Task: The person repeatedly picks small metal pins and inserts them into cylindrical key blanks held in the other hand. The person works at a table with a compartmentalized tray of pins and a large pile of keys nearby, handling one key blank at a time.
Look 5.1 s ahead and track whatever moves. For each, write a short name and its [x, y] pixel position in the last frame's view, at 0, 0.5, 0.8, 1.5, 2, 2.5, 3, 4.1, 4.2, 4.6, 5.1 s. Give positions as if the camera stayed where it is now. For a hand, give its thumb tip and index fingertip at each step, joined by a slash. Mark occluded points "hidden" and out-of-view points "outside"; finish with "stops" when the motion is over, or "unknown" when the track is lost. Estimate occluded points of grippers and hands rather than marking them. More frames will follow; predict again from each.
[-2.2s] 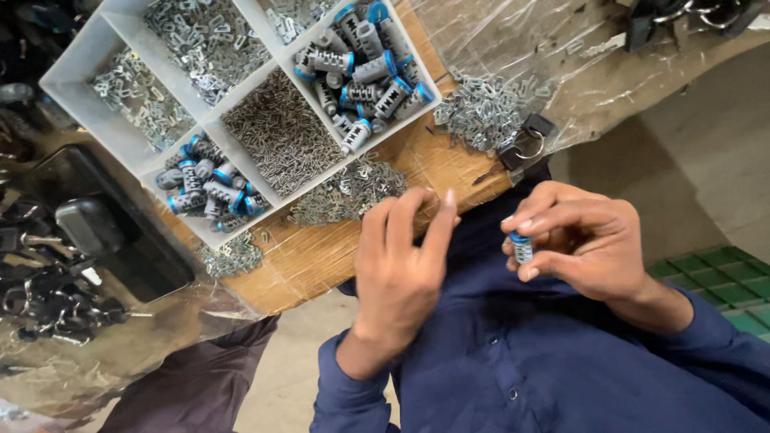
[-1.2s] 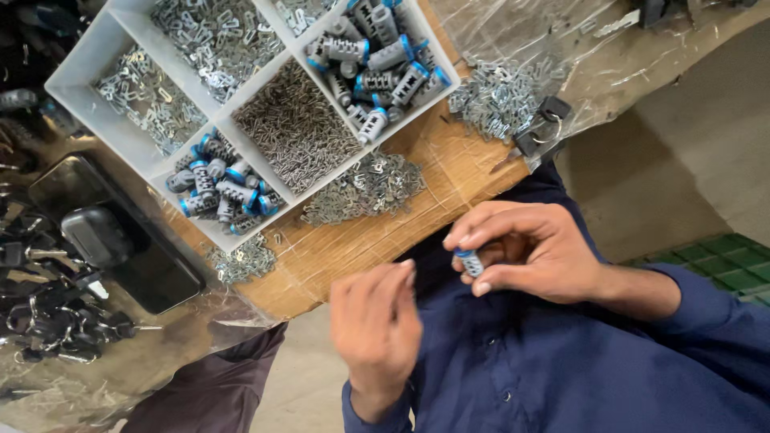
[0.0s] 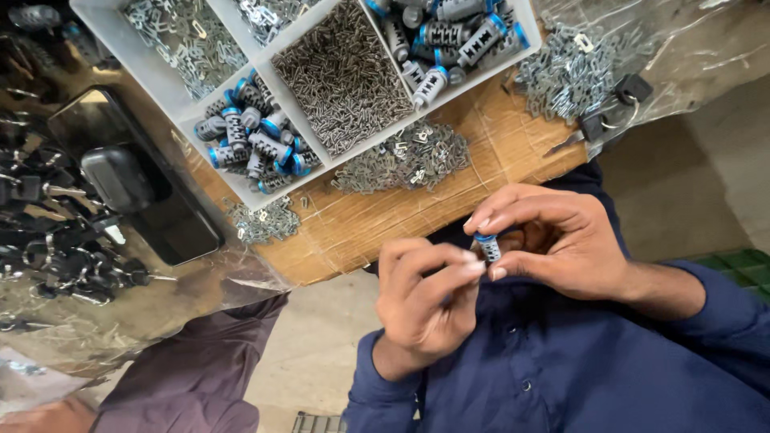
grey lock cylinder with blue cap: [488, 248] [496, 255] [497, 251] [471, 251] [471, 295] [458, 258] [469, 255] [480, 244] [483, 249] [513, 292] [510, 259]
pair of black-headed keys on a ring: [611, 109] [611, 109] [611, 109] [611, 109] [611, 109] [611, 109] [611, 109] [611, 109] [611, 109] [611, 109] [569, 131]
left hand: [473, 265]/[472, 265] [476, 243]/[466, 236] [431, 232]/[429, 227] [457, 266]/[452, 263] [465, 289]/[447, 263] [365, 269]/[359, 260] [459, 274]/[463, 266] [457, 267]/[451, 267] [475, 262]/[480, 262] [498, 284]/[503, 261] [563, 165]/[561, 153]
right hand: [499, 268]/[487, 231] [502, 276]/[490, 239] [503, 269]/[491, 237] [485, 269]/[474, 235] [495, 303]/[471, 275] [477, 268]/[460, 238] [487, 267]/[474, 236] [495, 260]/[482, 226] [496, 264]/[484, 228] [535, 296]/[510, 258] outside

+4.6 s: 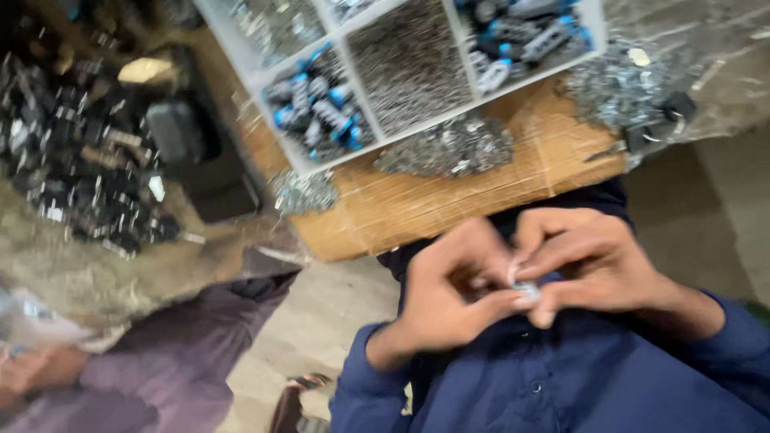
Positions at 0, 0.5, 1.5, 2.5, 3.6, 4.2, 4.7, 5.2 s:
grey lock cylinder with blue cap: [526, 290] [524, 261] [521, 214] outside stops
pair of black-headed keys on a ring: [656, 126] [602, 143] [458, 272] outside hidden hidden hidden hidden
grey lock cylinder with blue cap: hidden hidden hidden hidden [429, 69] [434, 91] [456, 97] [442, 53]
left hand: [511, 282]/[522, 259] [591, 174]/[593, 162] [467, 262]/[465, 252] [403, 94]/[401, 91] [390, 97]/[383, 87] [409, 92]/[398, 72] [414, 94]/[403, 74] [405, 95]/[399, 84]
right hand: [540, 300]/[521, 261] outside [535, 208]/[527, 199] [511, 46]/[487, 17] [437, 102]/[436, 45] [444, 105]/[439, 59] [464, 117]/[453, 72] [448, 86]/[447, 26]

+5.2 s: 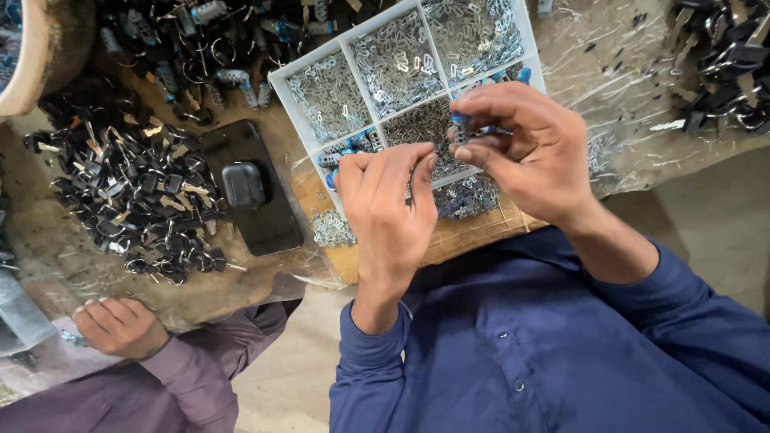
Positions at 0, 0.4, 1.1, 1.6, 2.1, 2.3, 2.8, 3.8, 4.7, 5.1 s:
grey lock cylinder with blue cap: [460, 129] [457, 148] [455, 152] [456, 139] [445, 155] [451, 152] [447, 163] [453, 159] [455, 130] [452, 126]
left hand: [432, 158]/[428, 151] [446, 153]/[438, 146] [448, 155]/[442, 150] [441, 159]/[430, 150] [440, 173]/[428, 171] [439, 171]/[425, 168] [443, 178]/[419, 173] [442, 170]/[420, 179] [436, 148]/[431, 138] [434, 147]/[427, 134]
right hand: [463, 152]/[465, 111] [459, 160]/[464, 133] [462, 160]/[463, 138] [464, 155]/[468, 124] [468, 154]/[454, 148] [461, 161]/[456, 140] [458, 173]/[449, 154] [457, 169]/[457, 147] [460, 143]/[457, 109] [457, 138]/[458, 111]

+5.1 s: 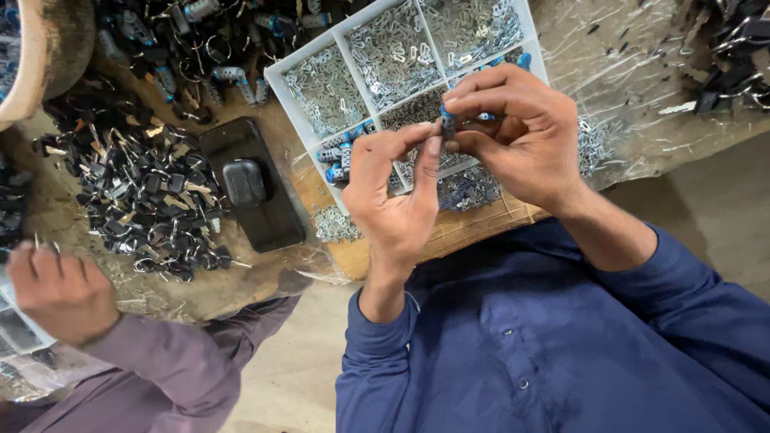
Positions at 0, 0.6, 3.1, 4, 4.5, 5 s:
grey lock cylinder with blue cap: [448, 121] [453, 119] [588, 246] [618, 185] [606, 243] [562, 272]
left hand: [430, 143]/[421, 130] [423, 145]/[417, 135] outside [568, 215]/[570, 198] [520, 243]/[521, 219] [520, 244]/[519, 213]
right hand: [454, 133]/[454, 106] [459, 132]/[455, 102] [587, 262]/[600, 240] [616, 204]/[639, 178] [599, 259]/[621, 225] [564, 285]/[571, 258]

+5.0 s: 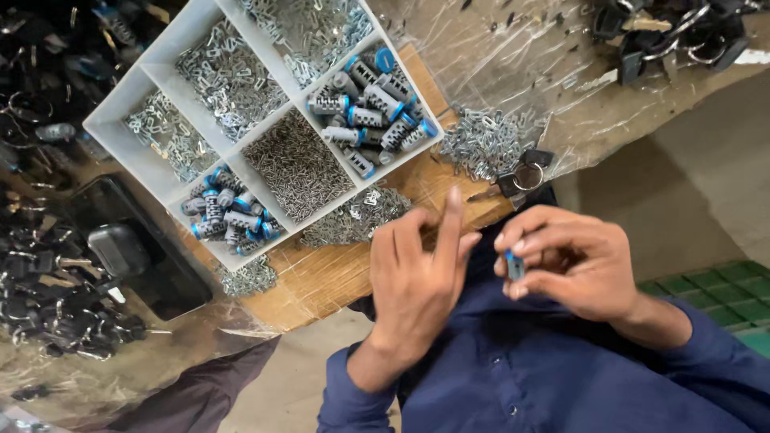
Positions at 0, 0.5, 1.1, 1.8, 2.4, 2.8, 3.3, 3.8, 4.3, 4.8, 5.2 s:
grey lock cylinder with blue cap: [515, 266] [472, 267] [490, 276] [480, 268] [449, 331] [446, 309] [433, 312] [434, 300] [432, 326] [447, 289] [439, 291]
left hand: [462, 243]/[451, 211] [460, 274]/[460, 271] [474, 259]/[469, 246] [411, 265]/[408, 260] [435, 325]/[419, 309] [340, 307]/[296, 295] [361, 314]/[341, 299] [408, 318]/[398, 323] [427, 328]/[401, 320] [347, 260]/[325, 245] [353, 262]/[343, 261]
right hand: [521, 278]/[519, 249] [481, 283]/[471, 251] [501, 293]/[492, 262] [489, 284]/[480, 246] [457, 336]/[438, 316] [455, 320]/[433, 295] [447, 321]/[427, 301] [448, 314]/[430, 287] [443, 328]/[425, 311] [455, 304]/[438, 278] [451, 302]/[433, 280]

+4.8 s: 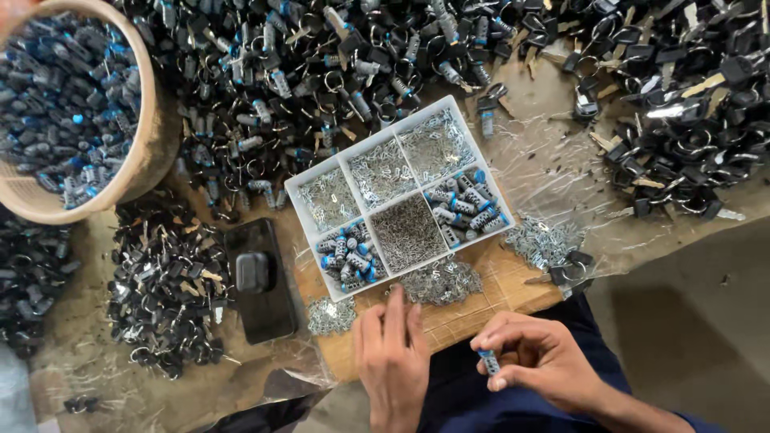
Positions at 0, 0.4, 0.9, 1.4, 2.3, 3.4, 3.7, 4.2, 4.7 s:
grey lock cylinder with blue cap: [490, 361] [482, 362] [485, 358] [490, 369] [471, 382] [490, 345] stops
left hand: [415, 308]/[402, 291] [421, 309]/[414, 306] [420, 332]/[412, 321] [451, 343]/[428, 310] [469, 383]/[462, 372] [402, 231]/[397, 227] [402, 234]/[394, 233] [413, 227]/[406, 226] [402, 249]/[393, 255]
right hand: [494, 379]/[484, 347] [491, 376]/[478, 348] [494, 374]/[485, 347] [497, 381]/[486, 353] [482, 401]/[467, 373] [496, 364]/[492, 331] [496, 368]/[491, 333] [496, 373]/[489, 341] [501, 369]/[493, 337]

